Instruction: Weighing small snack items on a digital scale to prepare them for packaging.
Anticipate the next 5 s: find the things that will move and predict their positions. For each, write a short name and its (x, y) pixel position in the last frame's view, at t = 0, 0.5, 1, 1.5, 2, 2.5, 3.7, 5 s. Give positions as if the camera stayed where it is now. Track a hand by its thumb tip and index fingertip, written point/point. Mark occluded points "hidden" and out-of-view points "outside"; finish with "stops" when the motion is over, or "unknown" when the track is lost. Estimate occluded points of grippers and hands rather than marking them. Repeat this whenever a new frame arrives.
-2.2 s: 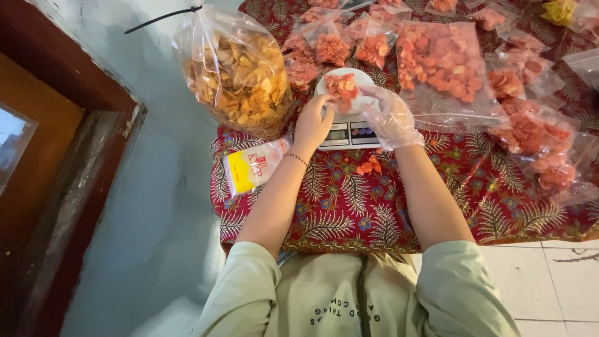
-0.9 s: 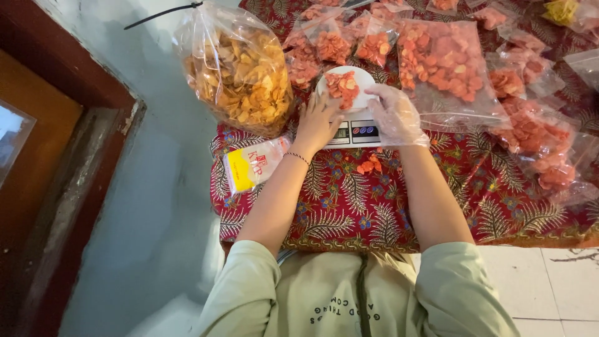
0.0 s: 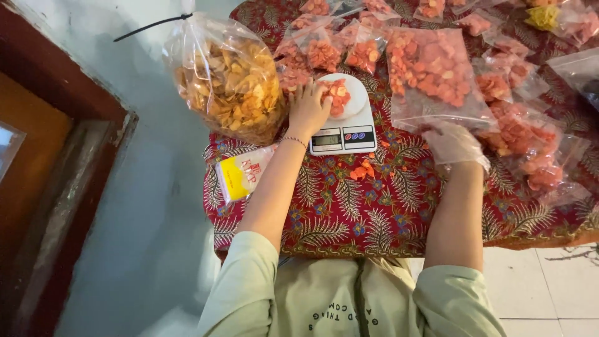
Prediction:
left hand: (330, 97)/(327, 92) (314, 92)/(301, 70) (316, 100)/(306, 76) (317, 102)/(308, 80) (318, 104)/(308, 83) (319, 106)/(310, 84) (326, 126)/(326, 110) (325, 114)/(324, 113)
right hand: (428, 137)/(425, 126) (409, 111)/(446, 72) (427, 107)/(430, 93) (434, 102)/(434, 87) (421, 104)/(423, 93) (410, 104)/(410, 97) (406, 127)/(399, 125) (338, 102)/(340, 106)

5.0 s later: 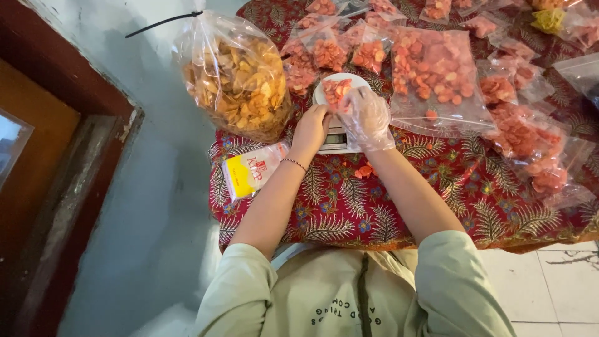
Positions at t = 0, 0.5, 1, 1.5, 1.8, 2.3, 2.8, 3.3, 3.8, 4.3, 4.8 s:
left hand: (332, 114)/(332, 112) (332, 118)/(332, 117) (332, 119)/(332, 116) (331, 115)/(331, 104) (334, 124)/(332, 104) (333, 126)/(327, 101) (334, 131)/(329, 98) (329, 116)/(326, 90) (332, 100)/(330, 82) (337, 97)/(330, 74) (333, 102)/(327, 81)
right hand: (345, 102)/(348, 106) (356, 119)/(358, 100) (347, 112)/(353, 98) (368, 108)/(363, 97) (359, 124)/(353, 103) (352, 130)/(349, 100) (355, 132)/(354, 91) (358, 129)/(351, 102) (357, 128)/(354, 100) (366, 126)/(361, 98) (381, 110)/(375, 85)

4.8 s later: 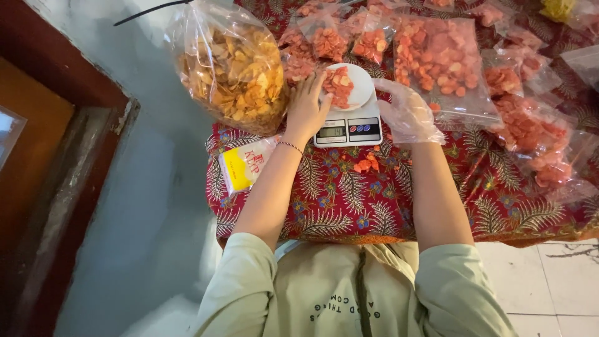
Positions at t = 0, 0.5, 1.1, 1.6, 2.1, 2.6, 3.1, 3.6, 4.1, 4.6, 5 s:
left hand: (331, 94)/(325, 73) (333, 98)/(325, 74) (329, 91)/(320, 66) (328, 98)/(326, 76) (330, 104)/(326, 80) (327, 108)/(323, 84) (327, 107)/(322, 83) (328, 108)/(323, 85) (328, 110)/(323, 88) (329, 112)/(324, 87) (327, 113)/(328, 91)
right hand: (380, 103)/(374, 77) (438, 135)/(427, 113) (428, 118)/(435, 120) (419, 110)/(430, 110) (412, 109)/(421, 102) (409, 112)/(422, 101) (420, 105)/(429, 101) (416, 108)/(425, 103) (408, 111)/(419, 104) (406, 110)/(414, 105) (408, 109)/(414, 106)

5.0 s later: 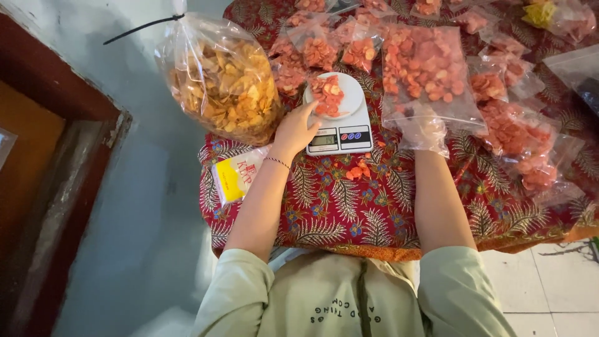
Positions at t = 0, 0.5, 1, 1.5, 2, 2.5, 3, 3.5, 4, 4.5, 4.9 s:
small clear zip bag of red snacks: (327, 96) (320, 98) (305, 134) (312, 151) (311, 131) (305, 100) (308, 91) (309, 87) (310, 88) (309, 88) (321, 105)
pinch of red snack chips: hidden hidden (307, 199) (311, 215) (317, 185) (327, 138) hidden hidden hidden hidden hidden
left hand: (318, 123)/(318, 102) (316, 124)/(316, 107) (299, 161)/(301, 150) (300, 177)/(304, 167) (301, 154)/(302, 147) (296, 118)/(299, 115) (301, 108)/(302, 106) (304, 104)/(304, 103) (298, 97)/(299, 91) (302, 101)/(301, 91) (326, 119)/(323, 103)
right hand: (397, 117)/(403, 114) (402, 117)/(404, 123) (309, 202)/(310, 199) (315, 228)/(311, 221) (317, 188)/(317, 186) (334, 139)/(338, 135) (312, 109)/(313, 107) (311, 104)/(317, 105) (345, 105)/(335, 93) (333, 108)/(324, 97) (342, 92)/(340, 92)

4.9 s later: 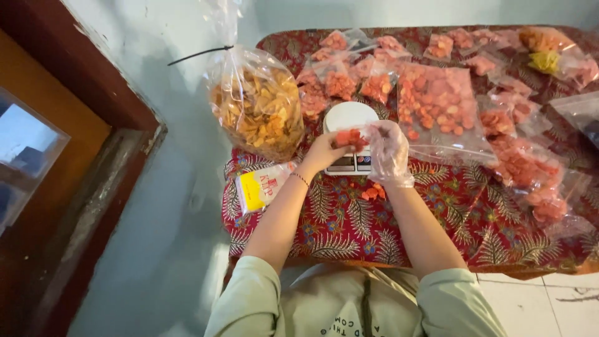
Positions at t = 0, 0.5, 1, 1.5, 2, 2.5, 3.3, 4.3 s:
small clear zip bag of red snacks: (351, 139) (354, 126) (361, 127) (357, 131) (362, 129) (338, 124) (331, 120) (345, 130)
left hand: (354, 150)/(351, 136) (360, 144)/(345, 117) (376, 301)/(382, 297) (345, 227)/(375, 173) (363, 126)/(326, 87) (336, 133)/(329, 123) (332, 129)/(320, 121) (343, 140)/(331, 112)
right hand: (373, 128)/(372, 128) (361, 141)/(358, 128) (366, 127)/(366, 128) (355, 132)/(359, 133) (359, 131)/(366, 126) (348, 176)/(354, 140) (357, 144)/(363, 124) (369, 128)/(373, 130)

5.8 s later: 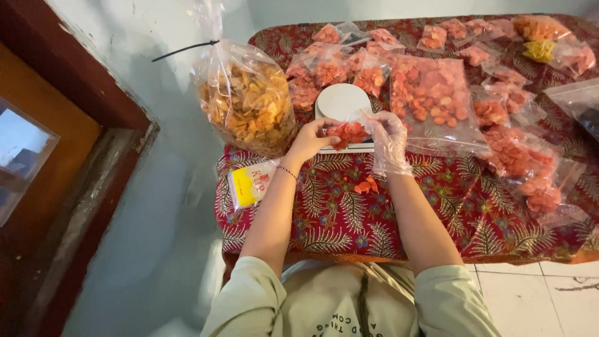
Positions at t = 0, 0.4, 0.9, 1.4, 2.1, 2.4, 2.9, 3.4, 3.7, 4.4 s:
small clear zip bag of red snacks: (349, 132) (352, 134) (354, 132) (335, 107) (462, 188) (477, 213) (498, 187) (343, 70) (313, 73) (308, 88)
left hand: (338, 142)/(338, 125) (341, 142)/(342, 124) (343, 138)/(343, 123) (335, 124)/(328, 105) (456, 182)/(467, 160) (476, 204)/(481, 195) (487, 185)/(491, 182) (344, 69)/(347, 67) (326, 93)/(317, 72) (289, 205)/(273, 159)
right hand: (368, 119)/(371, 117) (364, 115)/(368, 116) (368, 113)/(373, 110) (343, 134)/(348, 124) (348, 138)/(345, 131) (350, 139)/(345, 135) (349, 139)/(343, 135) (357, 130)/(355, 123) (363, 127)/(360, 119) (365, 124)/(361, 119)

